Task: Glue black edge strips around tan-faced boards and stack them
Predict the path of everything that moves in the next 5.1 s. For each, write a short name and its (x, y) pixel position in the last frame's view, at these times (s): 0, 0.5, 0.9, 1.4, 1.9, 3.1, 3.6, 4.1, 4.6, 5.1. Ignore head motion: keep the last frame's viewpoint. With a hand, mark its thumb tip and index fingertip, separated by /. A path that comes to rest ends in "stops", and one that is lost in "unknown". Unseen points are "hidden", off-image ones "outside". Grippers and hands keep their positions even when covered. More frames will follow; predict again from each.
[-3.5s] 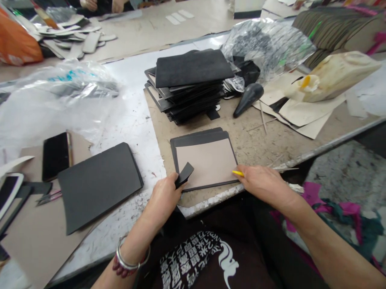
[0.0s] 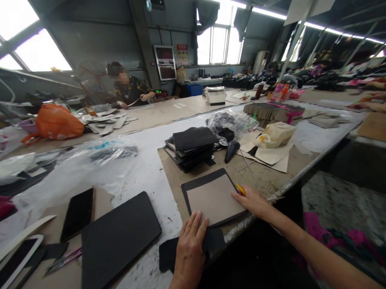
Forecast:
yellow-handled glue brush: (247, 193) (251, 175) (231, 192) (225, 196) (241, 190) (217, 208) (231, 195) (250, 208) (249, 212) (259, 203)
bunch of black edge strips: (191, 247) (184, 259) (187, 253) (185, 251) (183, 252) stops
left hand: (189, 246)/(208, 219) (191, 245)/(197, 227) (193, 240)/(200, 226) (194, 236)/(199, 226) (192, 237)/(199, 226) (190, 238)/(197, 228) (191, 239)/(197, 229) (191, 241)/(199, 226) (191, 241)/(199, 226) (188, 245)/(199, 225)
right hand: (234, 192)/(238, 196) (240, 171)/(242, 178) (234, 179)/(231, 187) (222, 186)/(224, 192) (238, 181)/(241, 186) (218, 197)/(219, 202) (228, 186)/(232, 191) (240, 207)/(231, 202) (233, 213)/(226, 206) (244, 202)/(238, 203)

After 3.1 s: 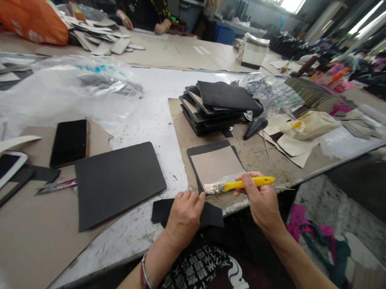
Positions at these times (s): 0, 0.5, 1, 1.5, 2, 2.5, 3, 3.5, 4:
yellow-handled glue brush: (239, 185) (259, 176) (269, 192) (263, 195) (276, 189) (275, 198) (264, 202) (274, 222) (259, 225)
bunch of black edge strips: (187, 214) (188, 214) (187, 213) (189, 212) (188, 213) (189, 206) (218, 217) (213, 229) (201, 227)
left hand: (199, 202)/(205, 194) (199, 202)/(206, 194) (197, 203)/(208, 193) (198, 203)/(208, 193) (193, 205)/(208, 192) (198, 197)/(202, 189) (243, 213)/(234, 218) (229, 206)/(225, 208) (227, 235)/(214, 229)
right hand: (246, 174)/(242, 178) (263, 166)/(260, 171) (256, 188)/(246, 180) (245, 190)/(238, 182) (259, 184)/(250, 182) (262, 190)/(252, 187) (242, 204)/(243, 207) (247, 219)/(240, 216) (245, 217)/(253, 230)

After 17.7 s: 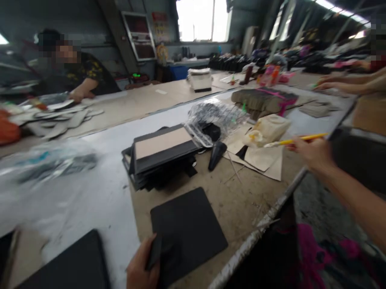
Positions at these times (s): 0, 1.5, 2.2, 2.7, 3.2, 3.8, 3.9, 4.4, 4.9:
yellow-handled glue brush: (296, 140) (166, 234) (180, 285) (210, 264) (245, 241) (223, 200) (227, 202) (234, 222) (237, 223)
bunch of black edge strips: (155, 253) outside outside outside outside outside outside outside outside
left hand: (156, 251)/(158, 242) outside outside outside outside outside outside outside outside
right hand: (292, 137)/(291, 143) (159, 235)/(165, 227) (173, 287)/(179, 274) (205, 265)/(209, 254) (241, 238)/(243, 230) (220, 200)/(221, 196) (221, 198)/(222, 194) (231, 223)/(231, 220) (235, 225)/(234, 219)

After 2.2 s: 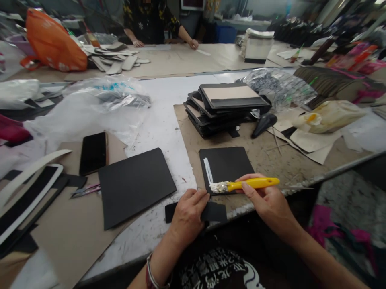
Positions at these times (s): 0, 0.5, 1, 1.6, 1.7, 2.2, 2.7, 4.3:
yellow-handled glue brush: (244, 185) (264, 184) (293, 183) (277, 154) (281, 156) (286, 169) (292, 169) (258, 150)
bunch of black edge strips: (195, 212) (196, 212) (195, 213) (196, 212) (196, 214) (196, 212) (196, 212) (204, 211)
right hand: (242, 182)/(239, 181) (263, 182)/(261, 180) (293, 179)/(290, 178) (276, 152)/(273, 151) (278, 151)/(275, 150) (285, 168)/(280, 169) (291, 168)/(287, 167) (261, 145)/(257, 146)

